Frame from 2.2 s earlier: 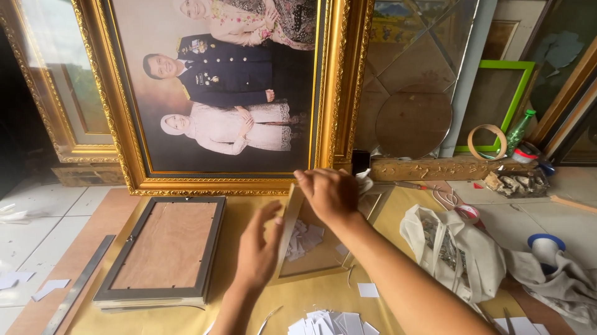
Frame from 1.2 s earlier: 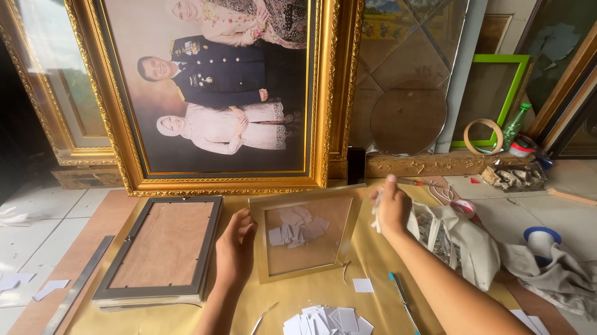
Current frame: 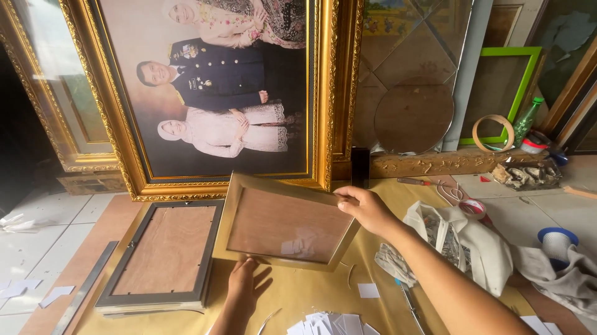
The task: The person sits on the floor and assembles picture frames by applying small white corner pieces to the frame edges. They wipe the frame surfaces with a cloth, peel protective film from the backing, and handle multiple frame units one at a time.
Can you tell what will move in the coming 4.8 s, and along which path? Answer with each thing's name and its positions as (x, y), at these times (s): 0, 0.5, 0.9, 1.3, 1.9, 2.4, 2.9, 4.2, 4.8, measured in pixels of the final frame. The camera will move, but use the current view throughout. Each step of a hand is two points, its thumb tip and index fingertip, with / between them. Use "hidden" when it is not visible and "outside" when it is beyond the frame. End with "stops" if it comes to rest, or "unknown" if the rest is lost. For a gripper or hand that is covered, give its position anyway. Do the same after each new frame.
small gold picture frame: (285, 223) (299, 242) (299, 244) (304, 241) (307, 247) (307, 251) (311, 251) (309, 246) (306, 247)
left hand: (252, 262)/(259, 259) (232, 233)/(223, 224) (231, 230)/(238, 225) (220, 233)/(242, 242) (241, 264)/(248, 247) (243, 262)/(250, 242) (248, 259)/(254, 239) (246, 258)/(252, 236) (244, 249)/(241, 232)
right hand: (340, 204)/(334, 194) (340, 212)/(333, 205) (335, 214)/(329, 208) (377, 226)/(375, 236) (370, 243)/(367, 227) (366, 247)/(368, 244) (374, 243)/(368, 251) (371, 236)/(367, 239) (366, 246)/(368, 231)

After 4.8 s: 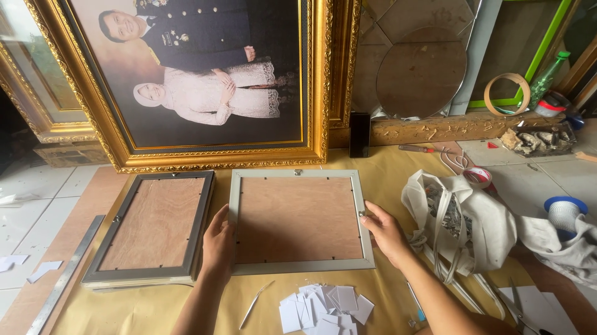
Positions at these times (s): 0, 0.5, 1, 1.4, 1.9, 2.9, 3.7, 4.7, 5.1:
small gold picture frame: (298, 220) (298, 222) (299, 216) (310, 197) (300, 210) (300, 215) (298, 217) (298, 218) (286, 215)
left hand: (231, 224)/(228, 205) (232, 218)/(230, 216) (229, 209)/(231, 231) (229, 206)/(233, 197) (238, 224)/(234, 201) (230, 214)/(242, 224) (225, 214)/(241, 220) (214, 211)/(237, 215) (208, 208)/(213, 210)
right hand: (362, 218)/(364, 201) (362, 220)/(365, 206) (362, 205)/(371, 211) (374, 205)/(371, 195) (366, 214)/(370, 198) (364, 216)/(368, 206) (363, 217)/(367, 208) (361, 217)/(365, 207) (350, 222)/(348, 212)

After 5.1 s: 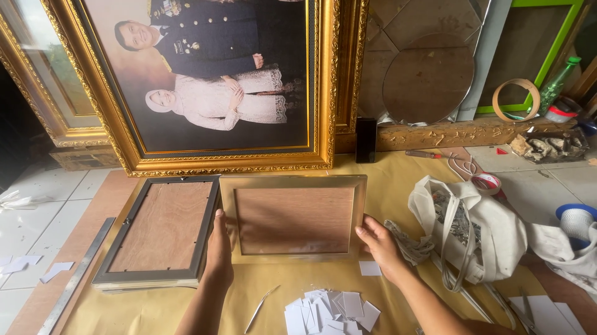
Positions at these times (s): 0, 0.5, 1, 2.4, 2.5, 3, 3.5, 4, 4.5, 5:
small gold picture frame: (294, 220) (288, 226) (288, 231) (303, 222) (302, 220) (294, 226) (296, 231) (270, 224) (254, 235) (278, 230)
small white card corner piece: (369, 268) (369, 268) (369, 268) (404, 184) (400, 182) (390, 217) (374, 244) (346, 253) (321, 276) (348, 263)
left hand: (218, 212)/(222, 214) (217, 219)/(222, 216) (315, 237)/(297, 197) (368, 154)/(369, 184) (370, 161)/(366, 187) (350, 211)/(349, 204) (354, 217)/(351, 212) (279, 198)/(273, 194) (280, 210)/(272, 203) (348, 204)/(339, 202)
right hand: (358, 228)/(356, 217) (352, 235)/(347, 221) (355, 243)/(348, 230) (393, 192)/(398, 182) (389, 194)/(395, 181) (391, 215)/(387, 211) (376, 233)/(367, 224) (352, 238)/(346, 203) (330, 257)/(335, 208) (355, 242)/(356, 195)

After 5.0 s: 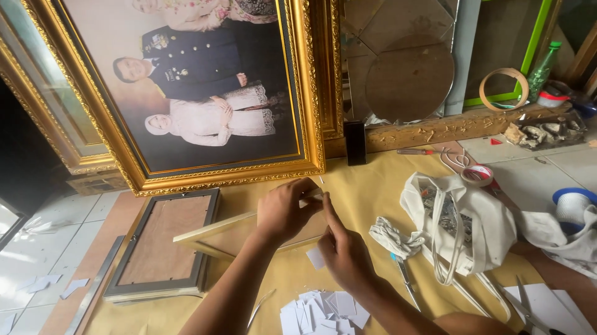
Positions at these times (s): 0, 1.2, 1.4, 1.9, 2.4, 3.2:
small gold picture frame: (256, 233) (274, 231) (276, 228) (276, 228) (277, 230) (266, 219)
small white card corner piece: (316, 258) (335, 254) (340, 259) (357, 234) (370, 231) (362, 239)
left hand: (320, 203)/(312, 203) (338, 209)/(331, 208) (336, 208)/(331, 207) (337, 211)/(328, 208) (336, 212)/(328, 209) (321, 193)/(312, 188)
right hand: (330, 239)/(328, 195) (347, 236)/(348, 202) (351, 239)/(347, 210) (366, 221)/(361, 212) (377, 213)/(370, 221) (371, 218)/(364, 213)

